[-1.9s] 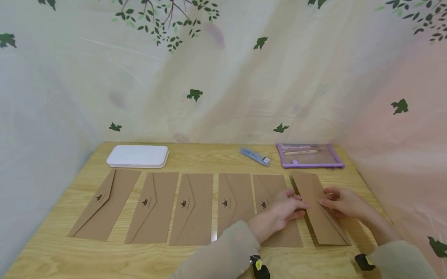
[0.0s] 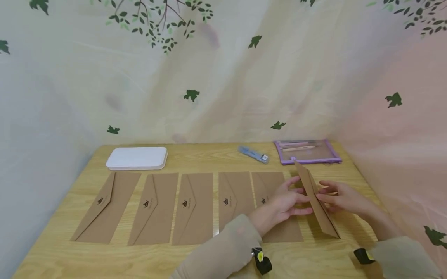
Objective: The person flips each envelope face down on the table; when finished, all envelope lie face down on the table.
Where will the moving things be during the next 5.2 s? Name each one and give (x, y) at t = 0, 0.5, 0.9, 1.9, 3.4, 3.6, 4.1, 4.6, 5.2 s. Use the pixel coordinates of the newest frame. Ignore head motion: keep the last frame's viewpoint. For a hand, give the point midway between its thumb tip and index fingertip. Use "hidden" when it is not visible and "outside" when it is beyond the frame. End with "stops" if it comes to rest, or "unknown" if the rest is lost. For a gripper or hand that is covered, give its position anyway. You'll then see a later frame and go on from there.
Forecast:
left hand: (306, 187) (308, 186) (308, 186) (311, 187) (311, 194) (311, 195) (309, 193) (309, 192) (305, 193)
right hand: (319, 190) (319, 191) (319, 191) (319, 188) (320, 185) (320, 184) (324, 184) (325, 183) (329, 183)

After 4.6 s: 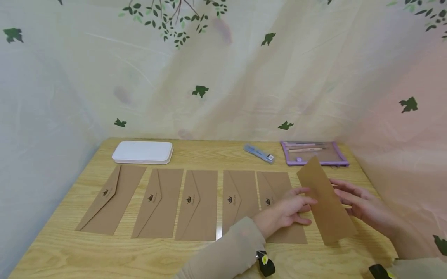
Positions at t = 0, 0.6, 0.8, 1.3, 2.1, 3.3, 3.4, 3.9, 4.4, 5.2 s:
left hand: (316, 195) (312, 195) (312, 196) (311, 196) (311, 198) (310, 201) (304, 200) (275, 195) (267, 201) (264, 197)
right hand: (333, 186) (337, 186) (342, 189) (349, 196) (341, 203) (341, 204) (338, 202) (309, 192) (300, 192) (297, 196)

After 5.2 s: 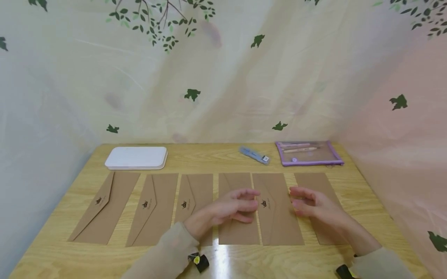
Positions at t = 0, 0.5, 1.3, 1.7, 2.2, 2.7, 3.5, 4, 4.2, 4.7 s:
left hand: (259, 200) (258, 194) (261, 194) (259, 193) (257, 191) (256, 189) stops

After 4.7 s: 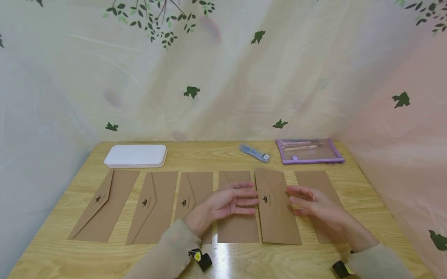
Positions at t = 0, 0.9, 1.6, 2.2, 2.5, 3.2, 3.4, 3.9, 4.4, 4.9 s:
left hand: (253, 189) (255, 193) (258, 194) (261, 194) (262, 195) (263, 196) (263, 196) (264, 195) (267, 197) (271, 199)
right hand: (290, 193) (282, 194) (281, 196) (280, 195) (279, 195) (277, 197) (277, 198) (277, 199) (278, 200) (280, 197)

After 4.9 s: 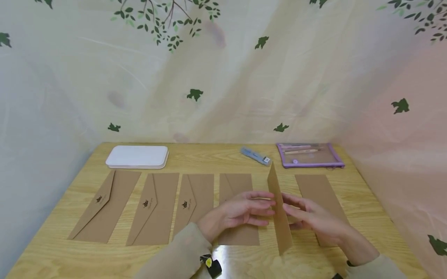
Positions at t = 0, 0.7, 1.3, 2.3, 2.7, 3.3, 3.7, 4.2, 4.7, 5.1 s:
left hand: (272, 201) (269, 199) (265, 197) (265, 197) (265, 198) (259, 194) (241, 187) (227, 186) (227, 188) (227, 190)
right hand: (282, 200) (288, 195) (296, 197) (292, 201) (293, 202) (293, 196) (274, 187) (256, 192) (251, 192) (250, 193)

